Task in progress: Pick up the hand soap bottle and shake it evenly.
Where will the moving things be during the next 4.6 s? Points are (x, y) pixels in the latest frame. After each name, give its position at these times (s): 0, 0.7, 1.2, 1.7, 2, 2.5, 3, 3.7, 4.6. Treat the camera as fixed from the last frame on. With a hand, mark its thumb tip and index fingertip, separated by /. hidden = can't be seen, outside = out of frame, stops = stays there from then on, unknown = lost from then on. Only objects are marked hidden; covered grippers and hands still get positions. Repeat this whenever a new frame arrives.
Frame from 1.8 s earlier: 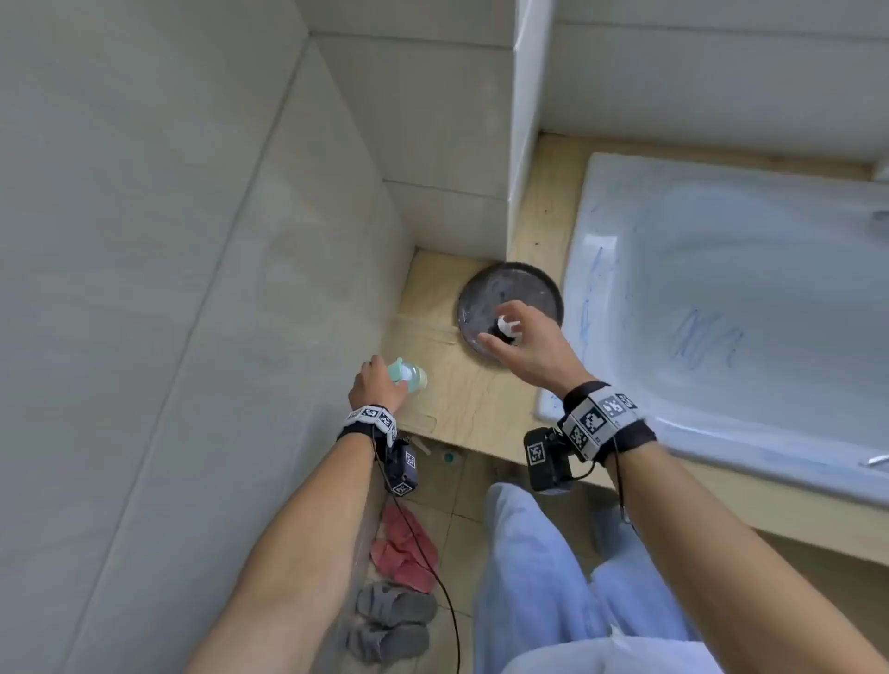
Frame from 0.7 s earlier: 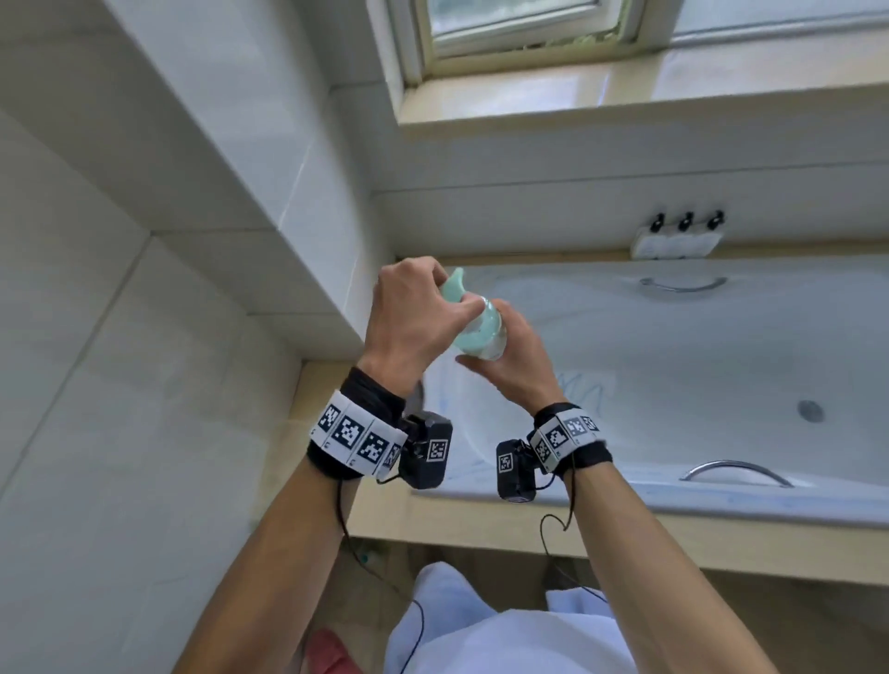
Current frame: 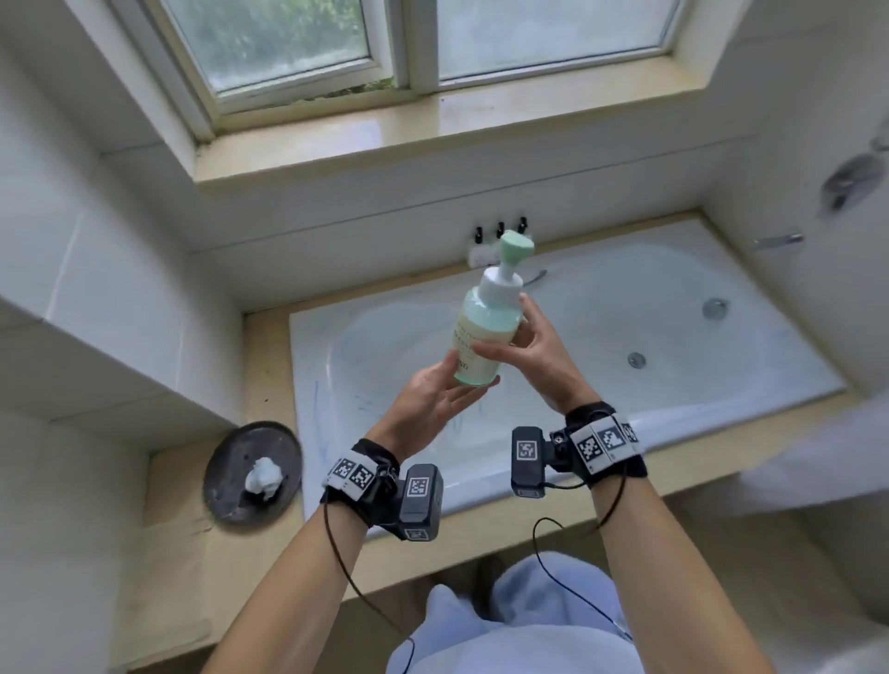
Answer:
green hand soap pump bottle: (486, 327) (572, 271) (551, 246) (551, 234) (568, 218) (572, 249) (565, 233) (459, 295) (190, 483)
left hand: (455, 357)/(479, 365) (639, 296)/(600, 299) (603, 254)/(590, 259) (599, 232)/(590, 242) (631, 235)/(607, 242) (629, 245)/(606, 258) (634, 242)/(596, 252) (445, 270)/(441, 250) (145, 492)/(113, 489)
right hand: (475, 349)/(489, 304) (597, 246)/(651, 161) (563, 215)/(586, 179) (566, 195)/(590, 168) (579, 188)/(595, 142) (586, 211)/(612, 183) (584, 198)/(600, 164) (466, 310)/(460, 200) (226, 472)/(196, 394)

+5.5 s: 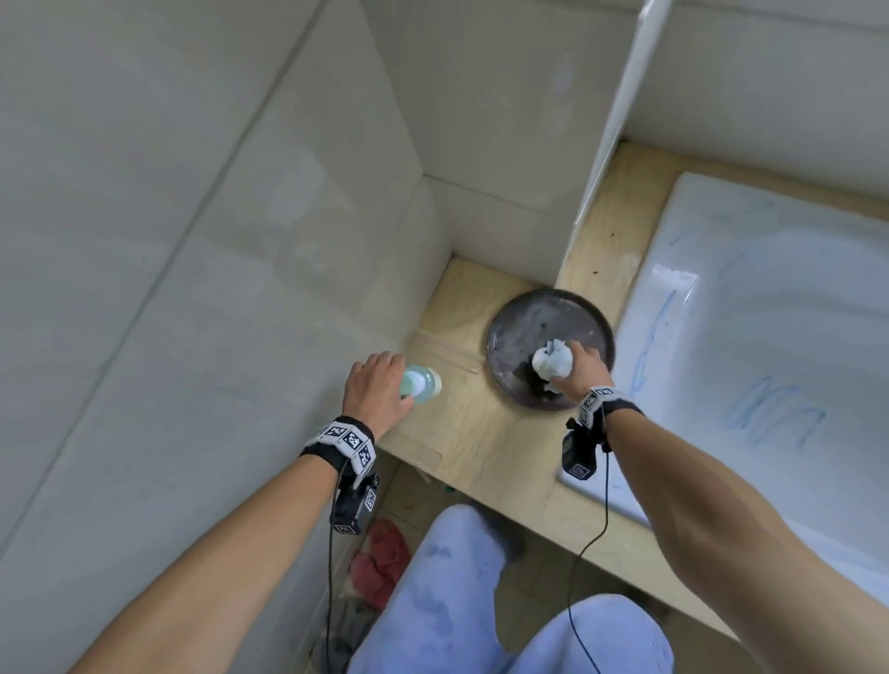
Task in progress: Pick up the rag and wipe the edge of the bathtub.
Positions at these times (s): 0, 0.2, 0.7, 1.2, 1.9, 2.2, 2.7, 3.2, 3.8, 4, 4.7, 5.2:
green hand soap pump bottle: (420, 384) (419, 398) (430, 398) (405, 394) stops
white rag with blue stains: (551, 361) (545, 361) (585, 357) (681, 430) (612, 372) (584, 426) (613, 394) (584, 465) (578, 470) (594, 413) (629, 385) (648, 444)
left hand: (406, 400)/(397, 377) (402, 404)/(395, 385) (441, 413)/(426, 381) (586, 485)/(575, 449) (574, 482)/(565, 464) (574, 483)/(567, 465) (549, 469)/(559, 471) (582, 468)/(578, 457) (567, 461)/(570, 461) (576, 470)/(571, 461) (573, 470)/(564, 459) (580, 473)/(605, 422)
right hand: (551, 372)/(562, 349) (542, 384)/(546, 351) (576, 365)/(586, 357) (673, 441)/(684, 428) (623, 390)/(620, 375) (600, 451)/(593, 437) (630, 413)/(626, 404) (610, 491)/(599, 481) (601, 492)/(589, 481) (614, 428)/(605, 414) (640, 405)/(637, 397) (668, 465)/(662, 452)

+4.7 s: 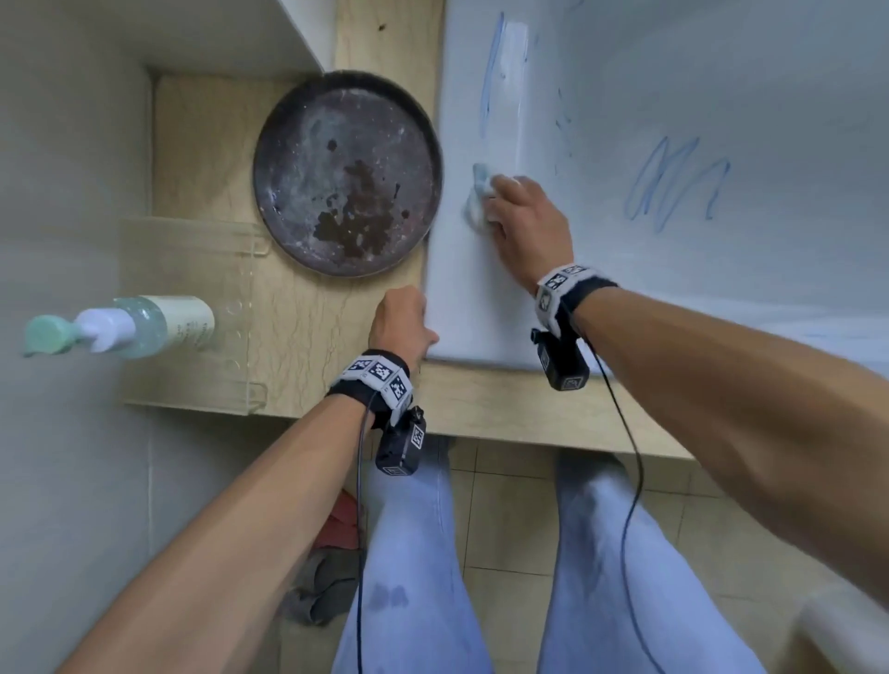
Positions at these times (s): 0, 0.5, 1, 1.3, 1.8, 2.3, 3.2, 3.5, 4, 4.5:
white rag with blue stains: (481, 195) (533, 270) (568, 303) (584, 346) (534, 341) (772, 349) (740, 343) outside outside outside
left hand: (435, 339)/(417, 329) (443, 340)/(455, 259) (484, 357)/(468, 279) (521, 361)/(485, 299) (512, 355)/(482, 297) (630, 355)/(623, 348) (665, 368)/(668, 369) (751, 377)/(764, 381) (836, 412)/(860, 376) outside
right hand: (491, 214)/(487, 204) (547, 285)/(537, 272) (579, 325)/(571, 311) (614, 366)/(591, 352) (543, 381)/(534, 359) (756, 375)/(766, 347) (742, 369)/(743, 344) outside outside outside

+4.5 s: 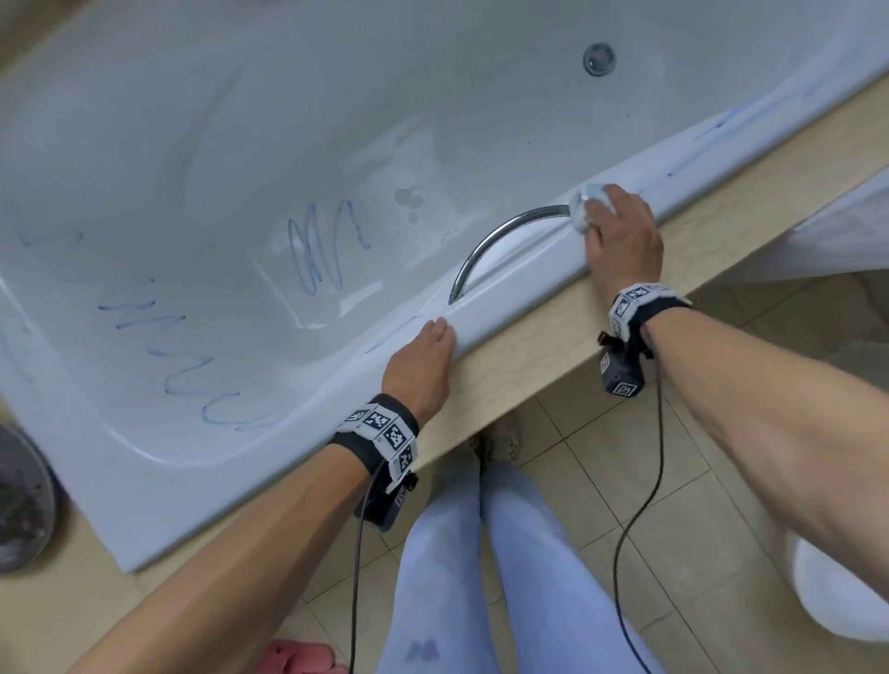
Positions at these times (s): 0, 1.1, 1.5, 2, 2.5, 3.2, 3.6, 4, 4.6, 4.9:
white rag with blue stains: (588, 206) (583, 202) (672, 153) (761, 72) (694, 159) (692, 161) (638, 195) (782, 82) (672, 110) (622, 154)
left hand: (427, 369)/(448, 344) (542, 299)/(532, 266) (558, 290)/(535, 269) (580, 254)/(573, 266) (701, 157)/(670, 156) (620, 207)/(613, 188) (611, 233)/(606, 220) (602, 236)/(608, 227) (604, 225)/(603, 227) (609, 220)/(607, 225)
right hand: (594, 228)/(586, 207) (604, 220)/(591, 198) (694, 163)/(678, 139) (774, 44)/(768, 31) (709, 151)/(684, 147) (678, 182)/(693, 132) (674, 219)/(649, 191) (769, 107)/(786, 64) (686, 119)/(683, 118) (643, 158)/(632, 161)

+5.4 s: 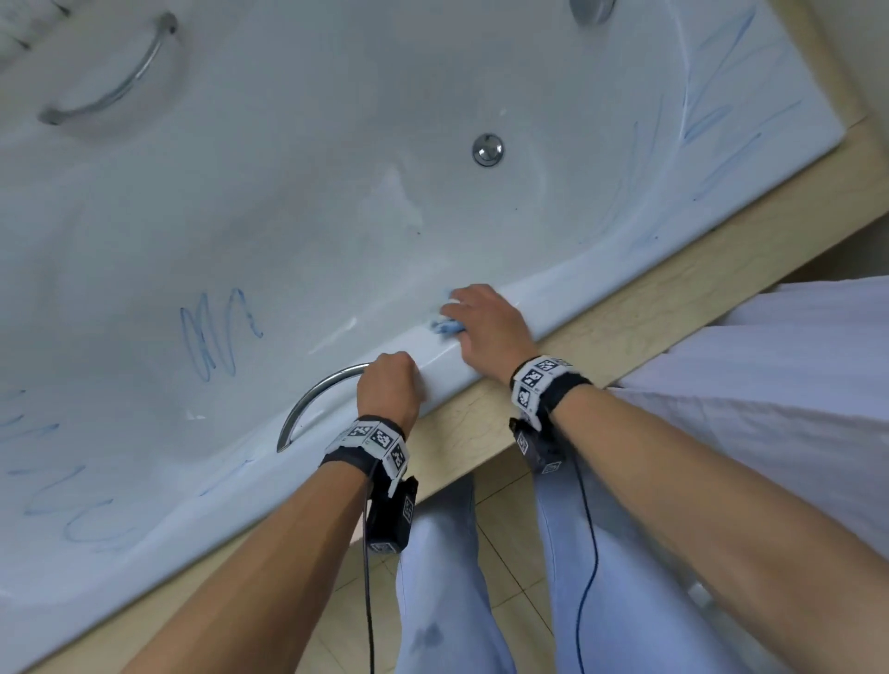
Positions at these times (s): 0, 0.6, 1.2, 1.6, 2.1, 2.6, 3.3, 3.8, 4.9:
white rag with blue stains: (447, 325) (569, 270) (646, 226) (868, 34) (657, 173) (708, 136) (666, 132) (689, 148) (642, 91)
left hand: (410, 395)/(412, 390) (522, 333)/(526, 328) (601, 286)/(600, 271) (601, 279)/(600, 280) (600, 278)/(597, 274) (585, 273)/(594, 272) (594, 280)/(592, 265) (591, 269)/(595, 273) (540, 288)/(495, 276)
right hand: (473, 332)/(450, 313) (598, 302)/(568, 269) (692, 248)/(655, 224) (868, 69)/(876, 32) (686, 186)/(662, 162) (731, 161)/(719, 124) (683, 142)/(665, 112) (723, 171)/(698, 146) (648, 81)/(646, 74)

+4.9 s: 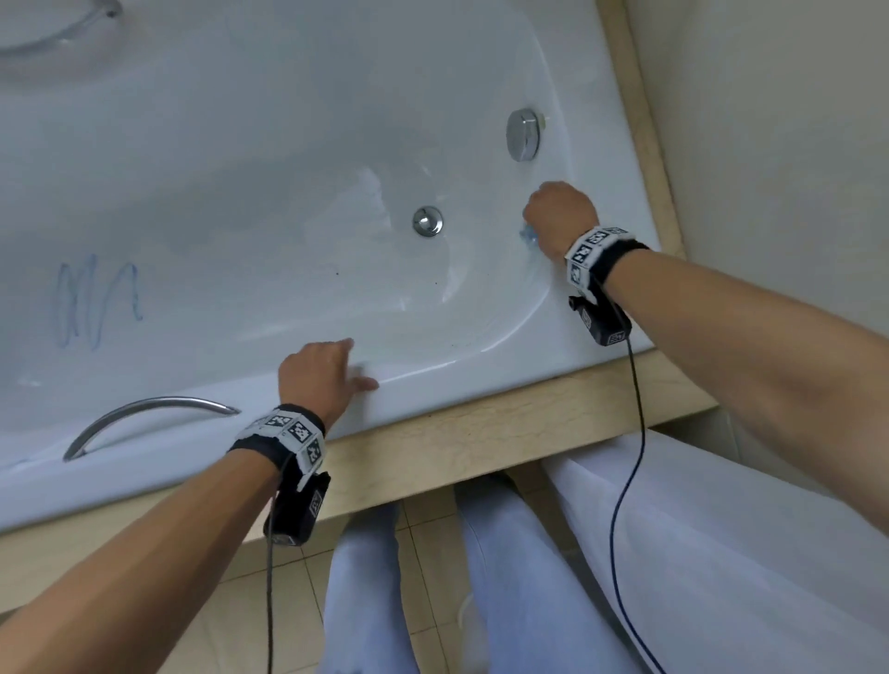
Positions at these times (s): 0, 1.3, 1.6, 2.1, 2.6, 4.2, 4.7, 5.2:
white rag with blue stains: (529, 233) (556, 215) (567, 244) (517, 292) (366, 346) hidden (429, 248) (396, 309)
left hand: (378, 380)/(345, 354) (361, 385)/(316, 378) (363, 385)/(316, 378) (365, 387)/(332, 377) (361, 386)/(325, 359) (365, 387)/(365, 357) (327, 380)/(337, 353) (328, 377)/(342, 353)
right hand: (534, 228)/(537, 221) (555, 231)/(561, 208) (566, 270)/(572, 238) (531, 294)/(522, 290) (363, 351)/(385, 360) unknown

